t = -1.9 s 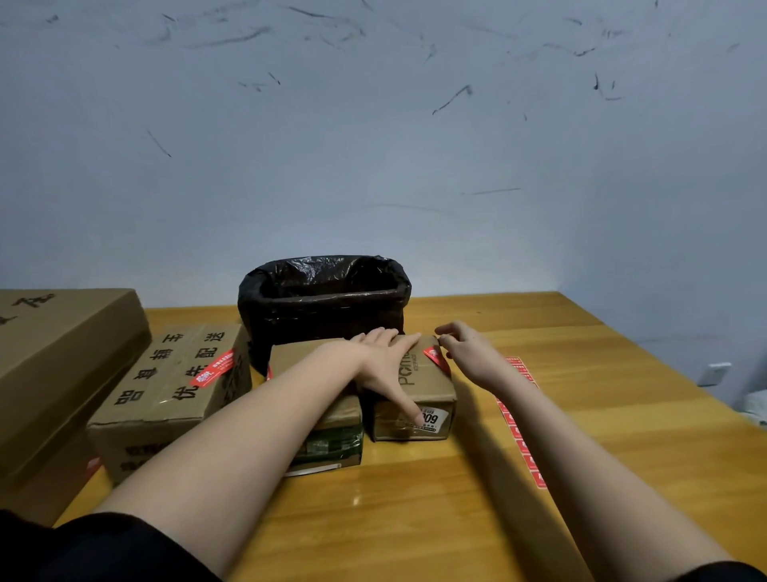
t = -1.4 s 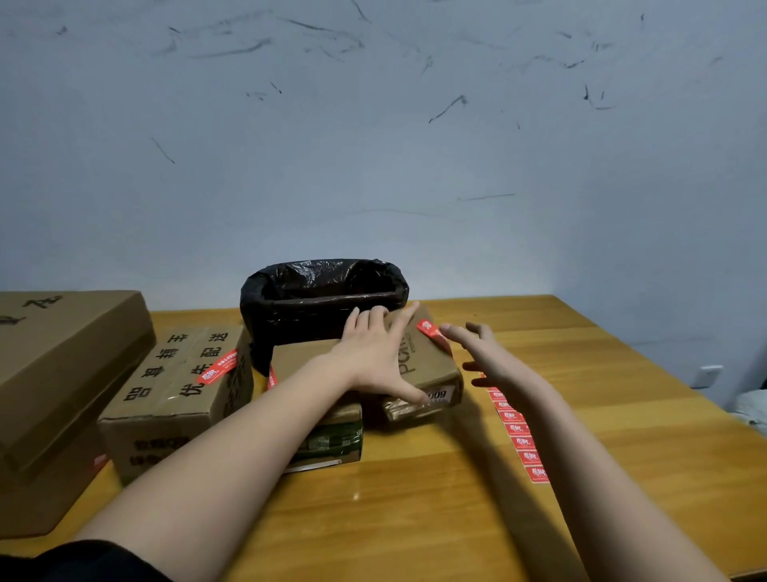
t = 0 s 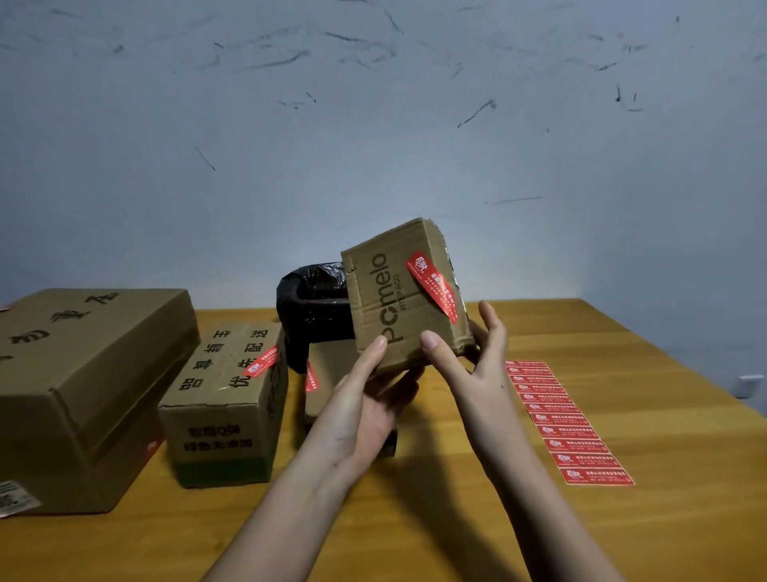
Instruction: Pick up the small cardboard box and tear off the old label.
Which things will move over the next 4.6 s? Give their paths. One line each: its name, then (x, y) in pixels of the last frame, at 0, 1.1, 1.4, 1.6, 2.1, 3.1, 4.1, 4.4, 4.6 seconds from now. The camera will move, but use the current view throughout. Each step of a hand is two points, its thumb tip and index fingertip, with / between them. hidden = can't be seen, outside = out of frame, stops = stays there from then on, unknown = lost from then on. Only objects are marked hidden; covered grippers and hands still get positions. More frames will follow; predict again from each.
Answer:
small Pomelo cardboard box: (405, 295) (397, 299) (384, 308) (379, 330) (366, 347) (364, 350) (388, 349) (391, 349) (409, 351)
smooth red label sticker: (434, 287) (417, 303) (418, 303) (423, 321) (396, 364) (398, 367) (425, 324) (427, 324) (453, 328)
left hand: (390, 344)/(403, 338) (373, 347)/(383, 335) (384, 368)/(382, 344) (402, 407)/(400, 370) (409, 437)/(411, 393) (408, 437)/(405, 390) (428, 434)/(403, 381) stops
right hand: (418, 331)/(477, 290) (438, 342)/(440, 328) (438, 347)/(446, 316) (449, 350)/(461, 310) (444, 371)/(443, 335) (463, 357)/(438, 361) (454, 351)/(458, 316) (462, 352)/(459, 320) (463, 336)/(461, 304)

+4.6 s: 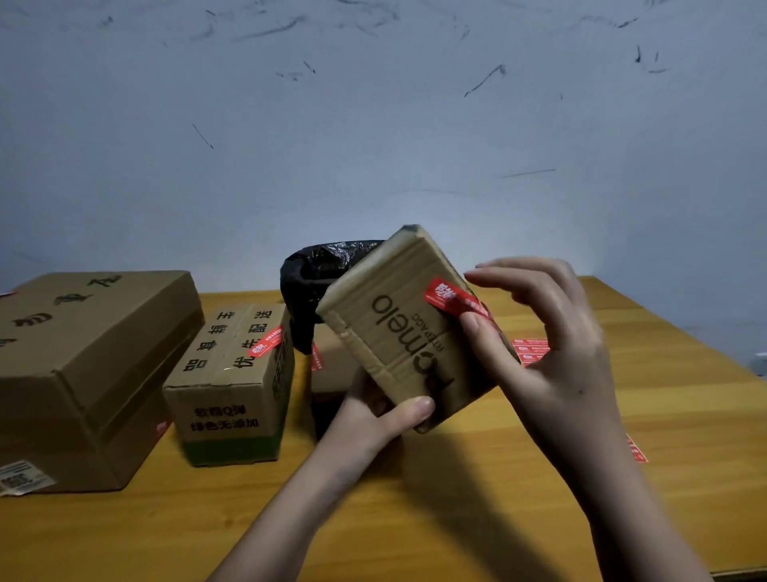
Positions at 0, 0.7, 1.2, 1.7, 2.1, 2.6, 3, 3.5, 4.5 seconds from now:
small Pomelo cardboard box: (415, 328) (409, 327) (412, 341) (409, 339) (402, 338) (401, 337) (403, 336) (406, 334) (421, 329)
smooth red label sticker: (460, 304) (430, 282) (426, 294) (421, 299) (415, 302) (413, 304) (412, 312) (413, 312) (427, 307)
left hand: (435, 412)/(414, 361) (443, 414)/(423, 368) (370, 310)/(361, 277) (371, 331)/(361, 276) (354, 318)/(363, 284) (355, 311)/(349, 288) (355, 307)/(354, 297) (356, 301)/(347, 301) (372, 296)/(368, 279)
right hand: (471, 310)/(469, 276) (461, 358)/(475, 305) (463, 366)/(480, 310) (443, 372)/(495, 308) (440, 375)/(492, 306) (436, 377)/(491, 306) (430, 379)/(495, 305) (431, 380)/(496, 308) (442, 373)/(504, 307)

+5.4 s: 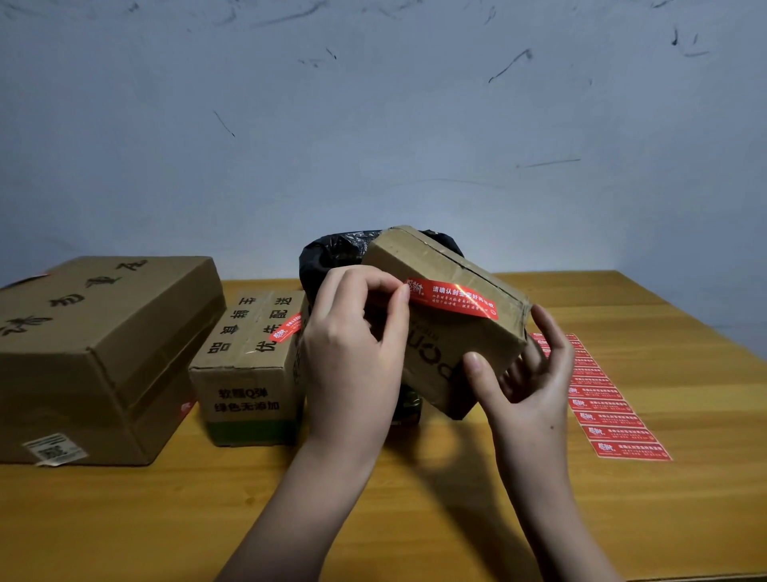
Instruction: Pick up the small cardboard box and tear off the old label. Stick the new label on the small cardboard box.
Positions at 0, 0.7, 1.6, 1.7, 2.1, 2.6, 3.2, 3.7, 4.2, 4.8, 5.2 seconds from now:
small Pomelo cardboard box: (440, 320) (447, 319) (464, 299) (465, 299) (467, 303) (464, 305) (466, 334) (531, 393) (452, 433) (446, 433) (442, 432)
smooth red label sticker: (449, 298) (455, 294) (437, 311) (434, 311) (435, 316) (444, 318) (439, 302) (470, 312) (436, 360) (431, 375) (445, 372)
left hand: (397, 283)/(393, 287) (406, 281)/(405, 279) (405, 281)/(390, 290) (406, 280)/(390, 292) (410, 285)/(396, 295) (442, 290)/(424, 295) (399, 277)/(388, 286) (429, 289)/(417, 299) (395, 343)/(384, 352) (390, 361)/(381, 368) (403, 356)/(395, 363)
right hand: (464, 365)/(526, 300) (472, 362)/(529, 302) (467, 368)/(553, 291) (474, 371)/(558, 288) (478, 374)/(544, 295) (474, 374)/(535, 299) (471, 375)/(528, 313) (596, 422)/(574, 338) (514, 479)/(498, 376) (506, 472)/(481, 384) (552, 361)/(544, 348)

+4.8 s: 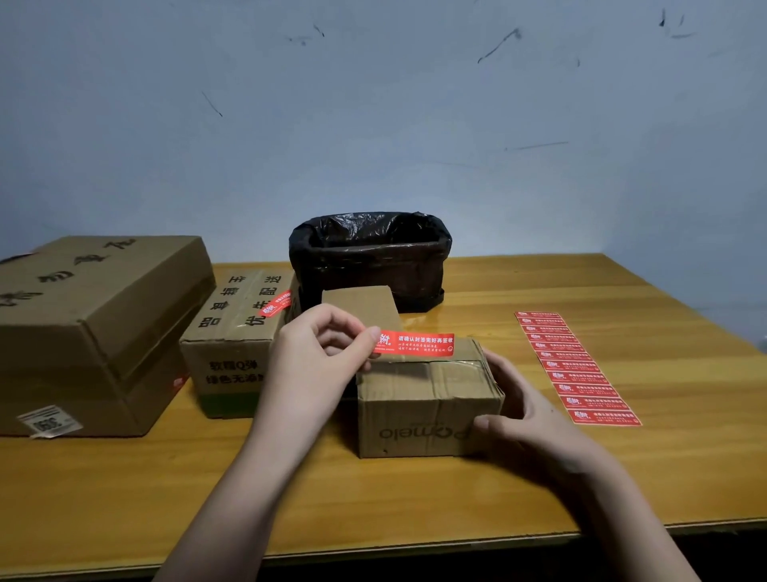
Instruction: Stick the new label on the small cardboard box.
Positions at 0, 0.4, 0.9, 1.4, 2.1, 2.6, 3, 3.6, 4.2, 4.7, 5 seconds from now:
smooth red label sticker: (413, 343) (426, 340) (424, 334) (420, 324) (432, 326) (419, 346) (421, 355) stops
left hand: (375, 330)/(366, 337) (387, 325)/(378, 331) (386, 320)/(377, 329) (390, 301)/(370, 308) (401, 311)/(387, 335) (387, 325)/(378, 346) (388, 342)/(376, 353) (398, 330)/(384, 335) (399, 329)/(384, 335) (393, 335)/(373, 338) (388, 340)/(370, 337)
right hand: (482, 431)/(463, 354) (526, 327)/(520, 317) (453, 327)/(463, 343) (452, 317)/(458, 337) (465, 312)/(472, 335) (446, 327)/(463, 347) (450, 335)/(467, 344) (447, 341)/(465, 347) (446, 343)/(466, 350) (449, 346)/(470, 349) (455, 342)/(461, 330)

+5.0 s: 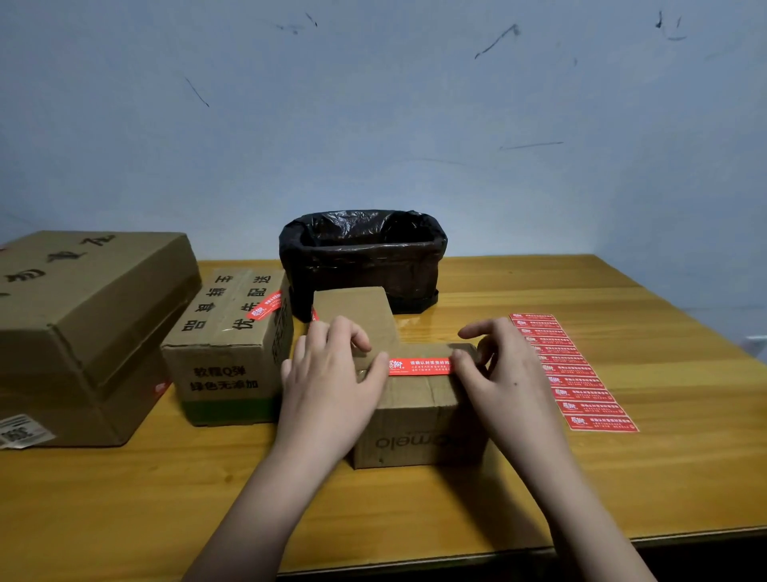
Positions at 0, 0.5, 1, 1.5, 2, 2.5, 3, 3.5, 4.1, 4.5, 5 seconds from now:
small Pomelo cardboard box: (419, 407) (419, 407) (419, 407) (419, 407) (419, 407) (419, 407) (419, 407) (424, 405) (440, 390) (482, 370) (459, 323)
smooth red label sticker: (419, 366) (418, 369) (421, 369) (421, 369) (421, 369) (421, 369) (421, 369) (422, 368) (445, 369) (496, 381) (471, 380)
wrinkled red label sticker: hidden hidden hidden hidden hidden hidden hidden hidden hidden (459, 306) (450, 256)
left hand: (384, 346)/(365, 343) (382, 353)/(387, 345) (376, 355)/(386, 335) (415, 424)/(405, 367) (411, 428)/(390, 363) (400, 437)/(372, 368) (378, 383)/(362, 313) (397, 397)/(392, 323) (423, 443)/(402, 320) (451, 405)/(450, 321) (414, 379)/(428, 310)
right hand: (454, 348)/(460, 336) (450, 355)/(447, 352) (463, 355)/(443, 337) (425, 425)/(428, 364) (435, 423)/(444, 361) (436, 418)/(456, 362) (472, 369)/(469, 323) (453, 358)/(458, 326) (502, 332)/(484, 315) (560, 295)/(508, 304) (518, 315)/(486, 309)

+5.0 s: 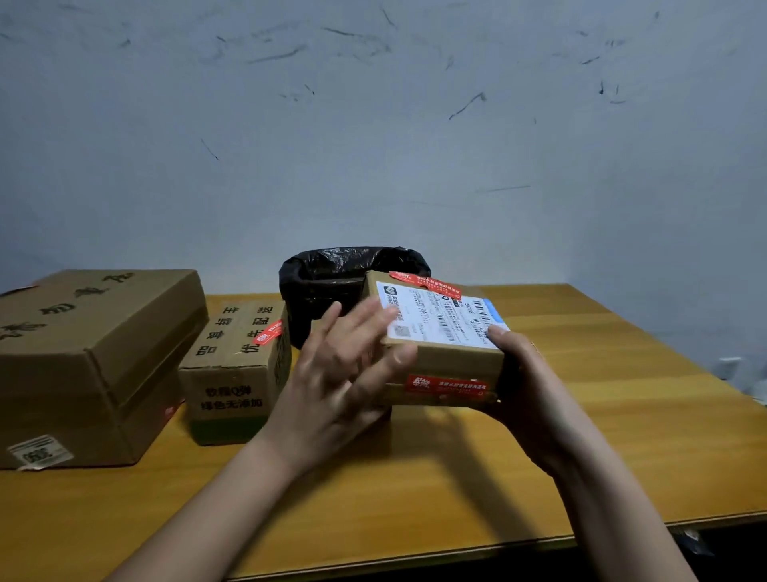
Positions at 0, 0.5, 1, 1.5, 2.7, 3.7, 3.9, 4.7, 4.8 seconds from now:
small Pomelo cardboard box: (436, 340) (439, 334) (423, 353) (414, 372) (406, 399) (407, 397) (407, 397) (411, 404) (417, 408)
wrinkled red label sticker: (425, 284) (433, 285) (412, 303) (413, 321) (422, 344) (417, 347) (417, 346) (440, 316) (447, 315)
left hand: (399, 389)/(406, 324) (397, 313)/(364, 286) (383, 332)/(362, 314) (377, 335)/(356, 313) (372, 338)/(367, 335) (379, 347)/(368, 332) (383, 346)/(369, 333) (392, 357)/(369, 337) (386, 370)/(368, 333)
right hand: (483, 331)/(460, 328) (477, 359)/(491, 308) (491, 314)/(505, 281) (396, 313)/(395, 312) (416, 320)/(407, 324) (418, 346)/(405, 325) (419, 343)/(407, 324) (442, 327)/(440, 299) (449, 325)/(447, 295)

